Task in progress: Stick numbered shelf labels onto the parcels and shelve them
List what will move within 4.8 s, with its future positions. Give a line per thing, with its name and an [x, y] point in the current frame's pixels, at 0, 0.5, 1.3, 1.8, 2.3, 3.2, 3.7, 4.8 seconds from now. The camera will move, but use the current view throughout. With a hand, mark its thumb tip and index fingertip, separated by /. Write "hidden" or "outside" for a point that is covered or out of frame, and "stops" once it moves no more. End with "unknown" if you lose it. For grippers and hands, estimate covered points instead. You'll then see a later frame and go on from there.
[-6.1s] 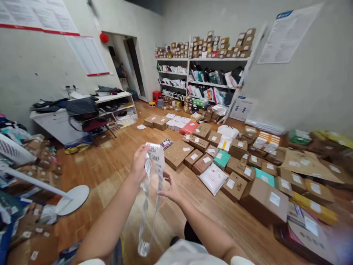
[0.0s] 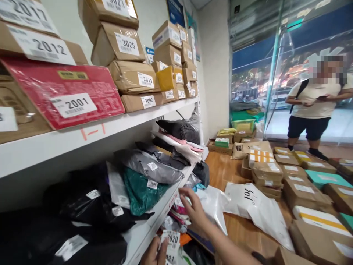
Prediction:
strip of numbered labels: hidden [188, 164] [199, 155] [189, 153] [194, 156] [188, 152] [200, 148] [199, 149]
white mailer bag: [179, 149] [179, 149] [185, 146] [184, 144] stops
pink mailer bag: [175, 138] [175, 138] [175, 138] [175, 138] [189, 127] [188, 120] [193, 124] [190, 131]
number label 3020: hidden [179, 170] [188, 159] [185, 156] [185, 153] [184, 149] [188, 149] [190, 154]
right hand: [180, 199]/[178, 191] [190, 150]/[186, 146] [201, 146]/[198, 137] [193, 141]/[192, 141] [189, 142]/[186, 140] [190, 130]/[186, 128] [194, 131]/[189, 128] [193, 135]/[189, 132]

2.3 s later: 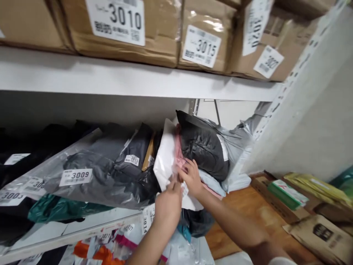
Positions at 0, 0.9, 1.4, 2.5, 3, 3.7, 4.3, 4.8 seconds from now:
strip of numbered labels: [149, 219] [157, 193] [186, 207] [182, 208] [182, 213] [186, 259] [198, 192] [194, 192]
pink mailer bag: [180, 153] [189, 137] [196, 149] [194, 155] [206, 176] [206, 176] [206, 176] [210, 174]
bulky black mailer bag: [203, 147] [207, 139] [207, 141] [206, 142] [206, 146] stops
number label 3020: [169, 181] [179, 172] [179, 180] [173, 192] [170, 191] [162, 176] stops
left hand: [179, 192]/[180, 189] [180, 169]/[176, 170] [186, 182]/[180, 184] [177, 195]/[175, 208] [172, 198]/[171, 215] [178, 233]/[174, 254] [198, 169]/[194, 170] [196, 165]/[188, 167]
right hand: [182, 175]/[177, 167] [204, 153]/[197, 145] [208, 160]/[201, 149] [201, 166]/[196, 156] [184, 187]/[177, 184] [169, 174]/[171, 169] [203, 174]/[200, 163] [200, 177]/[194, 165]

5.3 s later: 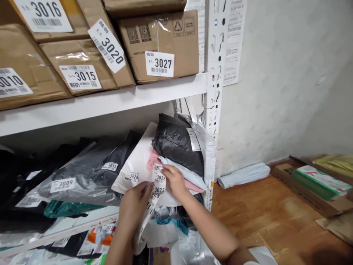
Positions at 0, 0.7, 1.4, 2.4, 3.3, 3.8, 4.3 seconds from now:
strip of numbered labels: [155, 195] [161, 183] [163, 189] [152, 178] [158, 177] [152, 189] [155, 182]
bulky black mailer bag: [179, 144] [179, 144] [179, 144] [176, 140] [174, 142] [171, 137] [175, 138]
number label 3023: [158, 191] hidden hidden [163, 153] [163, 144] [166, 157] [165, 142]
left hand: [154, 183]/[154, 191] [163, 166]/[163, 171] [162, 164]/[159, 172] [158, 154]/[160, 154] [161, 141]/[158, 150] [161, 166]/[161, 164] [160, 156]/[160, 155]
right hand: [166, 176]/[159, 167] [166, 167]/[166, 161] [165, 161]/[165, 163] [174, 151]/[172, 144] [164, 139]/[164, 140] [166, 144]/[165, 144] [155, 147]/[159, 146]

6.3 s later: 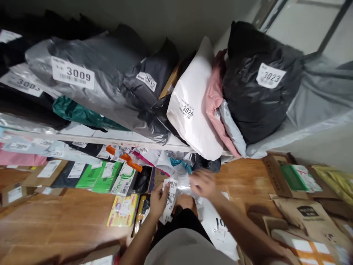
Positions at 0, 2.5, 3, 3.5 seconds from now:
strip of numbered labels: [170, 197] [174, 177] [175, 175] [177, 173]
left hand: [168, 186]/[170, 188] [178, 165]/[178, 160] [178, 165]/[178, 160] [177, 165]/[177, 164]

